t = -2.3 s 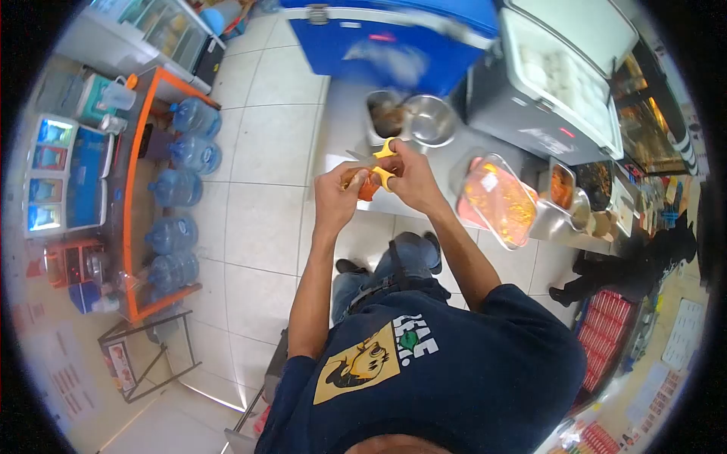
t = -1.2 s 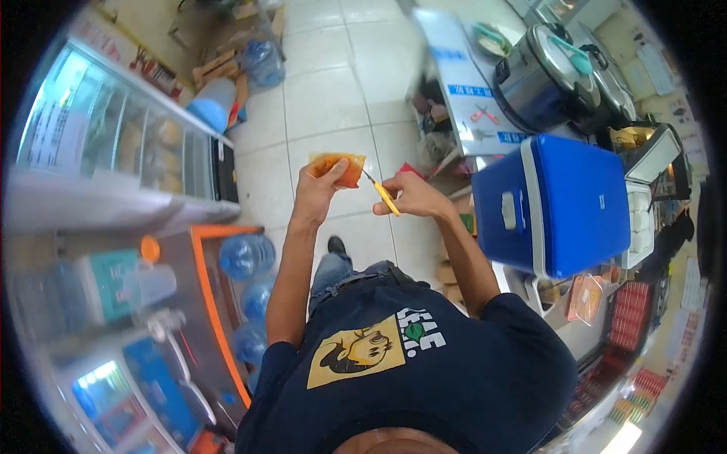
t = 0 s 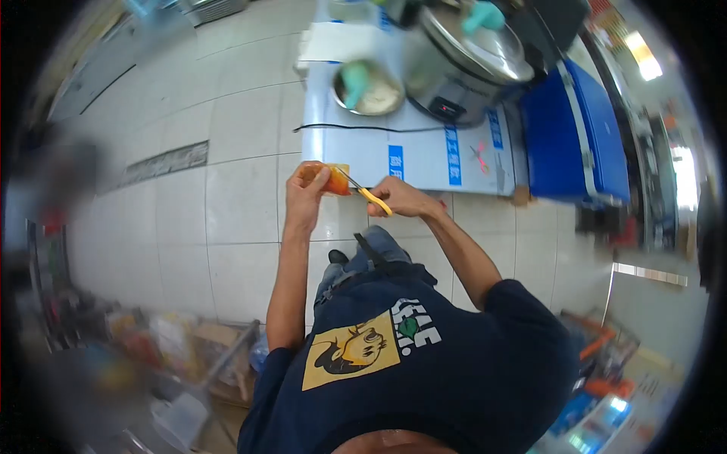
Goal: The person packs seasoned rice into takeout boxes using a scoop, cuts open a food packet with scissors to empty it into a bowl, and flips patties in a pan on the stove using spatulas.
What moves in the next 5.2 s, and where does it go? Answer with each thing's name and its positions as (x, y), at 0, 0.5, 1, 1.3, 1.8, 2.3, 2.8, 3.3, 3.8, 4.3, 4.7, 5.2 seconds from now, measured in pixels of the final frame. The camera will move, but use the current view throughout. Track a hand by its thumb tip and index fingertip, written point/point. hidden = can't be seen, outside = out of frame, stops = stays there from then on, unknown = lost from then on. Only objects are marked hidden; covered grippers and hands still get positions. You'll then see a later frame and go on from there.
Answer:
yellow-handled scissors: (366, 193) (367, 138) (340, 118) (334, 118) (350, 122) (394, 150) stops
clear packet of orange food: (333, 179) (346, 111) (332, 94) (331, 96) (346, 103) (355, 96) (368, 79) (369, 77) (374, 80) stops
left hand: (327, 169)/(327, 166) (347, 102)/(350, 102) (336, 87)/(341, 89) (336, 90)/(341, 93) (353, 98)/(356, 102) (357, 86)/(361, 91) (370, 66)/(373, 75) (375, 65)/(374, 70) (377, 70)/(376, 73) (378, 73)/(379, 74) stops
right hand: (364, 212)/(384, 213) (353, 150)/(377, 163) (324, 121)/(336, 140) (319, 117)/(324, 139) (335, 120)/(340, 146) (381, 154)/(392, 165) (380, 113)/(383, 119) (360, 76)/(364, 78) (368, 76)/(368, 78) (371, 82)/(370, 84) stops

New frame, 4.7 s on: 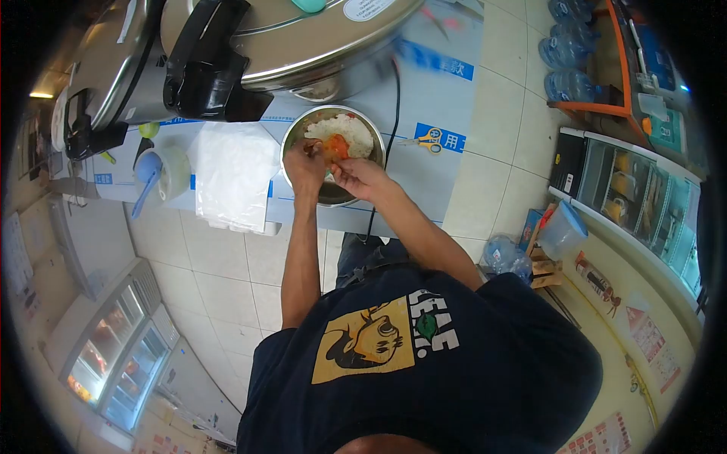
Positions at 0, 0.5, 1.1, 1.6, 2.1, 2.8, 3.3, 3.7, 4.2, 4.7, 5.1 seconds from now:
clear packet of orange food: (333, 150) (335, 150) (335, 159) (330, 161) (327, 157) (356, 161) (414, 119) hidden hidden hidden hidden
left hand: (320, 145)/(319, 141) (318, 145)/(316, 141) (324, 152)/(323, 146) (317, 153)/(315, 149) (318, 153)/(317, 147) (306, 250)/(280, 248) (444, 342)/(449, 337) (449, 352)/(453, 344) (431, 395)/(432, 390) (437, 419)/(438, 417) (437, 434)/(438, 431)
right hand: (338, 156)/(334, 157) (339, 156)/(335, 159) (336, 155)/(335, 154) (341, 158)/(341, 160) (334, 154)/(336, 153) (373, 156)/(372, 154) (365, 183)/(363, 174) (364, 353)/(360, 347) (376, 397)/(374, 393) (434, 447)/(433, 446) (465, 433)/(466, 433)

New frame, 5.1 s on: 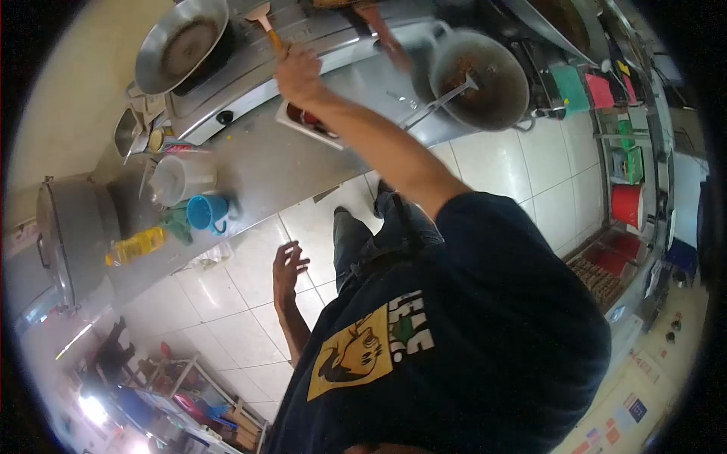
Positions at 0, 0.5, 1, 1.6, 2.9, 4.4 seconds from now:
pink spatula with wooden handle: (274, 36) (330, 8) outside outside outside outside
black square frying pan with brown handle: (354, 5) (354, 5) (354, 5) outside outside outside
left hand: (297, 249)/(296, 244) (342, 226)/(347, 225) (474, 135)/(467, 140) (389, 45)/(403, 45) (388, 46)/(407, 49) (395, 35)/(392, 31)
right hand: (281, 72)/(288, 60) (374, 8)/(375, 4) (416, 5)/(409, 0) (385, 3)/(385, 5) outside outside

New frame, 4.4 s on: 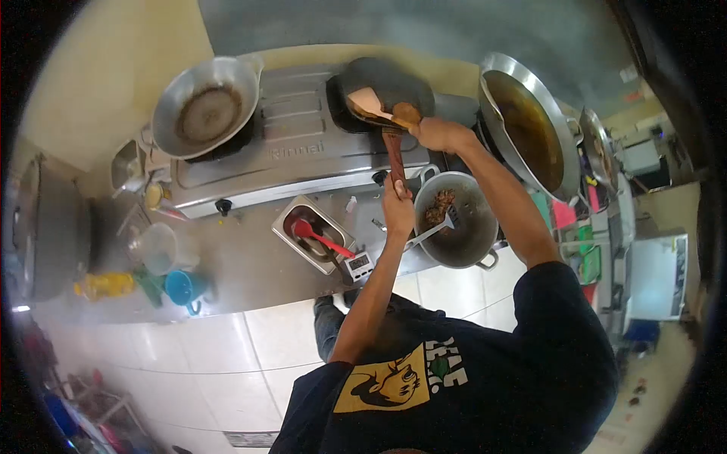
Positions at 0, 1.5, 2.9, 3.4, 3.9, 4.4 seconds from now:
pink spatula with wooden handle: (387, 116) (390, 115) (419, 94) (423, 105) (384, 107) (398, 91)
black square frying pan with brown handle: (386, 94) (373, 89) (372, 92) (373, 91) (371, 98) (372, 91)
round brown patty: (362, 109) hidden (372, 109) (372, 109) (350, 94) (360, 91)
right hand: (417, 132)/(421, 136) (413, 115)/(431, 130) (439, 123)/(446, 123) (436, 105)/(450, 105) (415, 110)/(420, 119) (423, 117)/(425, 110)

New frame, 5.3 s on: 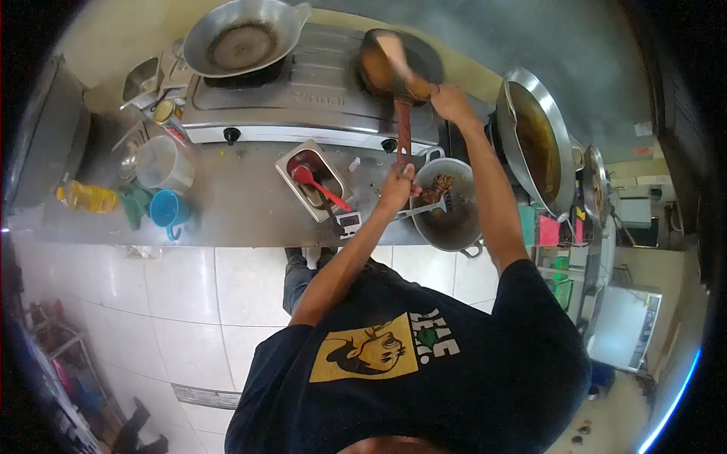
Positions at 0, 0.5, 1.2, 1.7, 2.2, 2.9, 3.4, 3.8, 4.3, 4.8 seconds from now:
pink spatula with wooden handle: (409, 75) (391, 83) (390, 87) (391, 87) (390, 76) (422, 78) (442, 98) (433, 89) (452, 82) (488, 247)
round brown patty: (419, 89) (419, 89) (419, 89) (419, 89) (419, 89) (419, 89) (423, 88) (413, 77) (422, 72) (422, 72)
left hand: (410, 165)/(407, 164) (382, 162)/(397, 159) (382, 152)/(400, 149) (383, 152)/(399, 149) (392, 191)/(414, 191) (383, 193)/(403, 205) (413, 150)/(421, 160) (409, 147)/(412, 152) (406, 171)/(411, 182) (459, 309)/(447, 315)
right hand: (431, 88)/(438, 96) (407, 86)/(429, 102) (399, 91)/(420, 106) (400, 90)/(423, 106) (413, 89)/(423, 94) (444, 101)/(443, 105) (454, 115)/(453, 118) (439, 107)/(434, 102) (448, 128)/(453, 119) (474, 291)/(476, 280)

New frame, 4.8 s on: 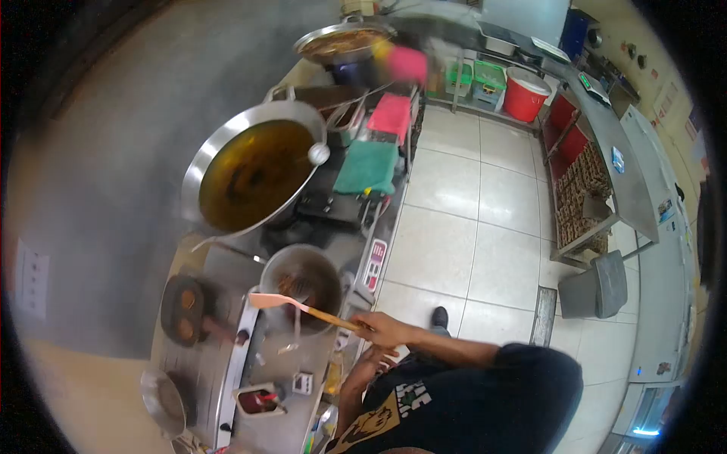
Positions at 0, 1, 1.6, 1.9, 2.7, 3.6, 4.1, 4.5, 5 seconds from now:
pink spatula with wooden handle: (310, 310) (416, 113) (456, 120) (475, 117) (491, 112) (504, 133) (509, 142) (514, 145) (512, 149)
gas burner valve knob: hidden (436, 50) (419, 69) (419, 64) (421, 63) (420, 75) stops
left hand: (381, 343)/(392, 346) (442, 124)/(446, 128) (460, 118)/(459, 122) (478, 115)/(476, 118) (491, 109)/(487, 114) (498, 122)/(493, 122) (501, 128)/(495, 129) (505, 132)/(499, 132) (505, 139)/(500, 140)
right hand: (356, 333)/(350, 323) (461, 116)/(453, 113) (414, 81)/(415, 84) stops

